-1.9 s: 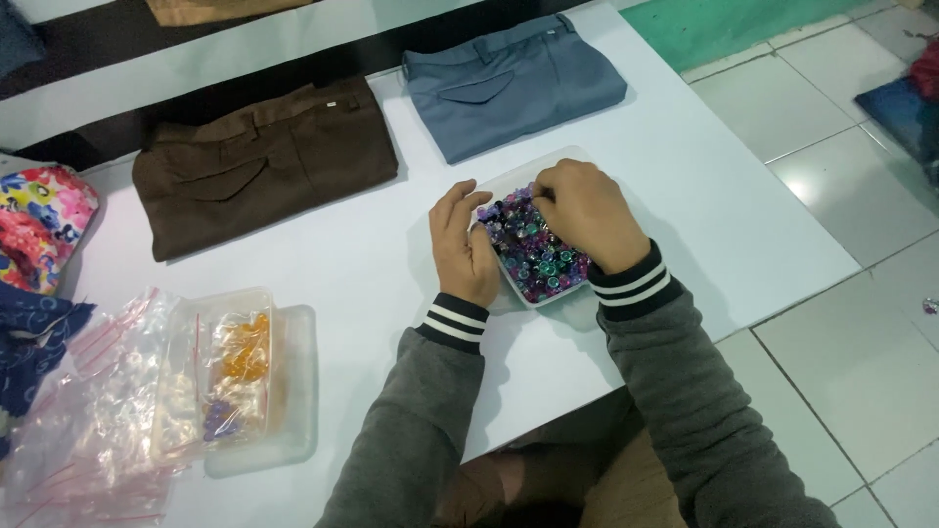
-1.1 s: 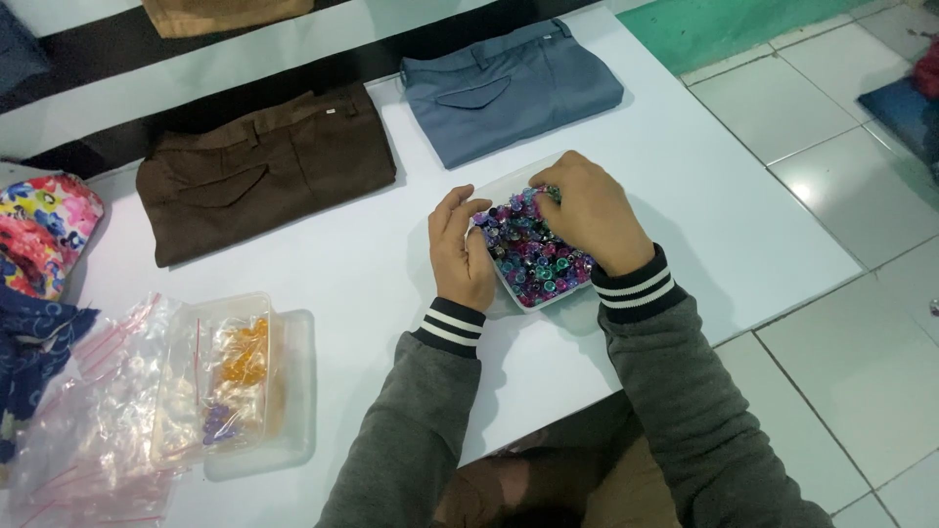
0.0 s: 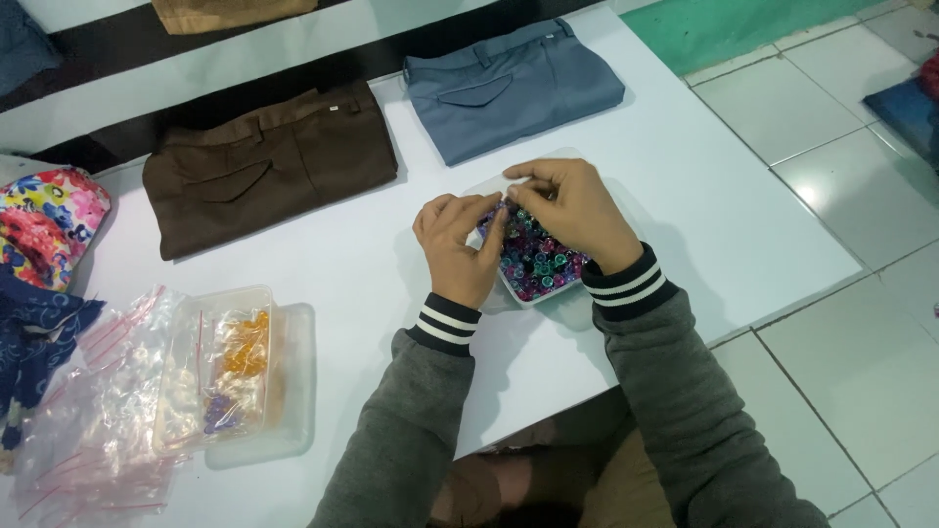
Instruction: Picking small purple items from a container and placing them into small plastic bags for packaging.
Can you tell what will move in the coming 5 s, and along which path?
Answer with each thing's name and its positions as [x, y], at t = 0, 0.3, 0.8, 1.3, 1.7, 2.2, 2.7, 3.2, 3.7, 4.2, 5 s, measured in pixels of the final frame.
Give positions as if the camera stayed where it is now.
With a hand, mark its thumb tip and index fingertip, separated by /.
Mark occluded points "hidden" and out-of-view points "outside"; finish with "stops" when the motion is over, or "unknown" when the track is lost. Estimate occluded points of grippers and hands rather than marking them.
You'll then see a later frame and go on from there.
small purple button: [500, 204] [492, 208] [482, 209] hidden hidden hidden hidden hidden [508, 196] [380, 258] [375, 258]
left hand: [505, 206]/[504, 192] [495, 209]/[490, 200] [487, 212]/[485, 200] [535, 245]/[541, 231] [529, 262]/[533, 253] [537, 252]/[535, 238] [537, 250]/[540, 242] [521, 225]/[529, 212] [506, 205]/[504, 189] [395, 257]/[395, 245] [384, 257]/[387, 247]
right hand: [516, 190]/[505, 176] [516, 200]/[521, 191] [511, 195]/[517, 208] [558, 202]/[574, 242] [593, 169]/[576, 170] [580, 192]/[558, 183] [580, 190]/[564, 172] [557, 202]/[547, 192] [522, 203]/[518, 190] [517, 195]/[514, 189] [392, 258]/[384, 246]

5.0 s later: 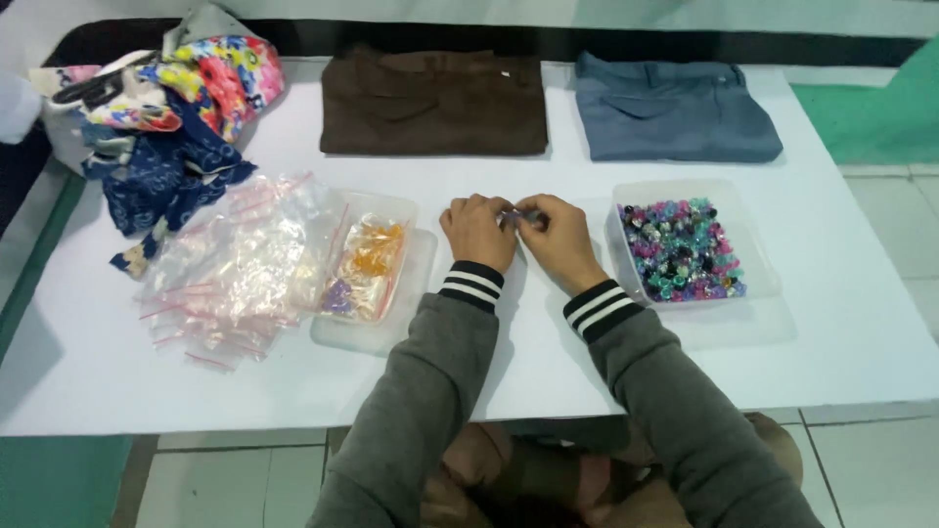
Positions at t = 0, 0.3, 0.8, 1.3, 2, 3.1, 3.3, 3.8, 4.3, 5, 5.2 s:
small purple button: [506, 217] [509, 214] [529, 216] stops
small purple button: hidden hidden hidden hidden hidden hidden hidden hidden [691, 209] [653, 210] [652, 210]
left hand: [502, 221]/[508, 214] [501, 225]/[502, 208] [511, 251]/[498, 231] [575, 326]/[589, 299] [664, 260]/[686, 222] [636, 233]/[672, 211] [636, 233]/[672, 213] [643, 234]/[671, 217] [675, 236]/[680, 209] [656, 214]/[657, 201] [654, 215]/[655, 202]
right hand: [520, 223]/[517, 210] [524, 231]/[527, 202] [528, 250]/[541, 213] [619, 376]/[611, 356] [622, 378]/[613, 361] [688, 241]/[686, 229] [691, 230]/[685, 219] [706, 218]/[707, 204] [702, 220]/[700, 188] [643, 264]/[641, 256] [675, 242]/[672, 235]

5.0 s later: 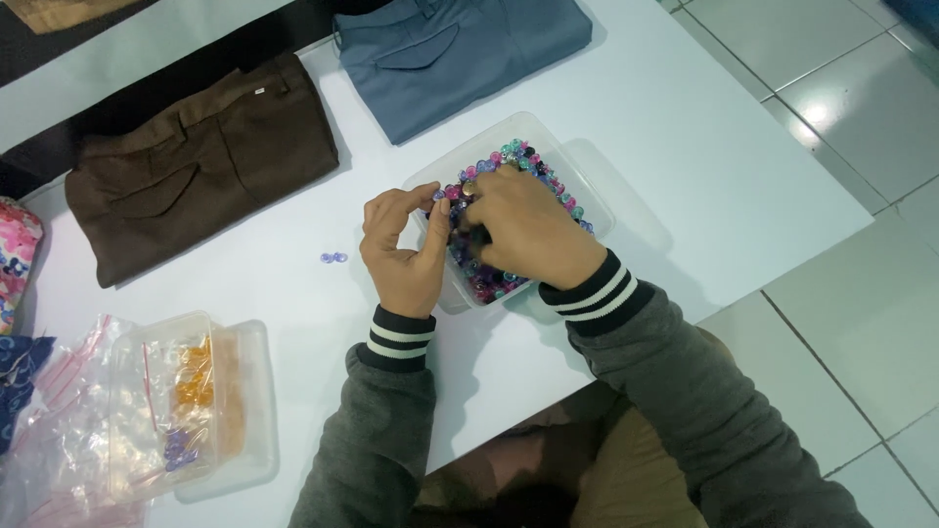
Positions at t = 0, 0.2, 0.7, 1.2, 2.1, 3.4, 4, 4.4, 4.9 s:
small purple button: [439, 195] [439, 195] [435, 197] [432, 198] [434, 198] [425, 195] [422, 207] [406, 200] [401, 199]
left hand: [444, 198]/[439, 183] [443, 199]/[438, 184] [438, 200]/[436, 182] [436, 201]/[434, 182] [439, 202]/[436, 182] [431, 199]/[426, 180] [429, 208]/[423, 190] [411, 204]/[406, 188] [405, 204]/[401, 187]
right hand: [480, 242]/[475, 233] [501, 201]/[496, 194] [519, 149]/[514, 140] [500, 198]/[515, 221] [484, 257]/[472, 245] [479, 200]/[471, 195] [477, 184]/[471, 174] [443, 239]/[437, 219] [445, 205]/[431, 192]

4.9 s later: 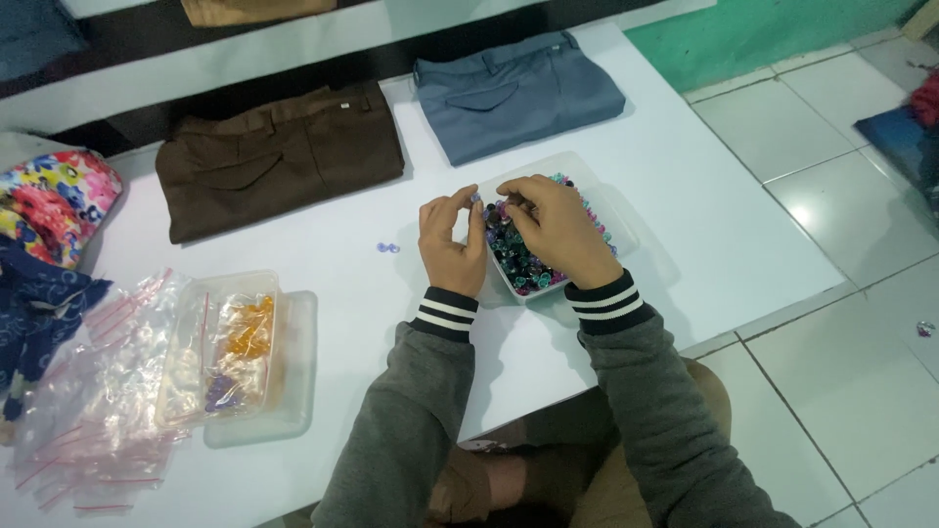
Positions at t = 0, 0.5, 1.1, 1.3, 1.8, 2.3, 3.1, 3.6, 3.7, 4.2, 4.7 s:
small purple button: [477, 197] [444, 234] [393, 251] [385, 250] [391, 255] [398, 263] stops
left hand: [478, 202]/[477, 187] [446, 236]/[442, 226] [394, 266]/[393, 251] [387, 268]/[382, 248] [383, 267]/[382, 247] [401, 303]/[376, 279] [540, 340]/[521, 311] [506, 220]/[527, 201] [503, 221]/[524, 200] [503, 217]/[524, 206] [545, 223]/[541, 207]
right hand: [512, 207]/[501, 195] [520, 199]/[509, 180] [408, 264]/[398, 239] [404, 260]/[397, 235] [407, 262]/[402, 238] [430, 280]/[427, 249] [576, 350]/[573, 335] [570, 332]/[572, 331] [575, 339]/[570, 329] [562, 249]/[557, 225] [547, 224]/[545, 208]

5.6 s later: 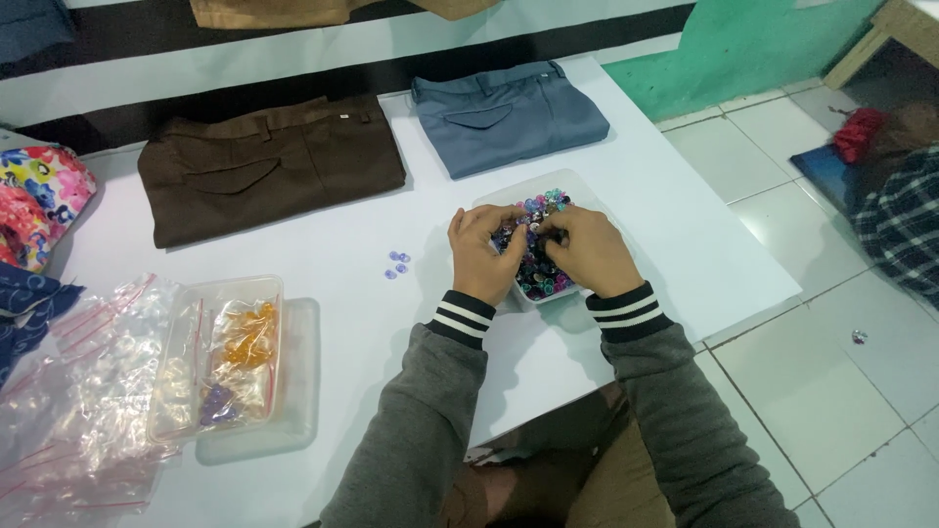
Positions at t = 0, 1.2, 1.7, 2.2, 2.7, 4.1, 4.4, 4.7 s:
small purple button: [521, 214] [375, 285] [399, 289] stops
small purple button: hidden [394, 279] [405, 278] [412, 287] stops
left hand: [524, 224]/[526, 211] [381, 288]/[377, 283] [375, 288]/[369, 270] [377, 282]/[380, 272] [377, 283]/[376, 271] [530, 233]/[548, 213] [502, 223]/[528, 192] [493, 226]/[515, 198]
right hand: [551, 244]/[542, 229] [403, 287]/[399, 277] [411, 285]/[406, 273] [409, 261]/[404, 256] [413, 263]/[409, 260] [584, 340]/[577, 334] [588, 335]/[581, 328] [599, 284]/[595, 268]

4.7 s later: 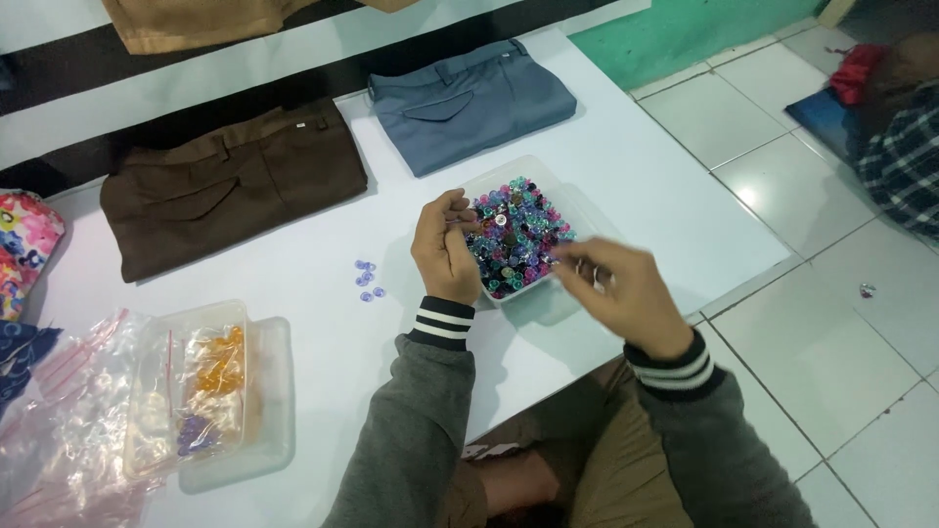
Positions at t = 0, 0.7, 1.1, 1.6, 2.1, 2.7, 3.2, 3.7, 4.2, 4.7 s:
small purple button: hidden hidden [499, 204] [498, 207] [500, 208] [490, 208] [427, 272] [367, 303] stops
left hand: [446, 222]/[465, 189] [455, 220]/[474, 191] [494, 212]/[497, 200] [498, 212]/[490, 198] [498, 210]/[492, 207] [487, 211]/[483, 206] [429, 276]/[425, 269] [371, 309]/[367, 303] [347, 313]/[347, 297] [348, 299]/[352, 288]
right hand: [560, 272]/[554, 255] [524, 210]/[518, 199] [508, 214]/[500, 202] [536, 212]/[528, 198] [544, 230]/[531, 207] [525, 216]/[526, 208] [516, 197]/[509, 184] [385, 311]/[377, 300] [393, 297]/[381, 284] [387, 283]/[379, 276]

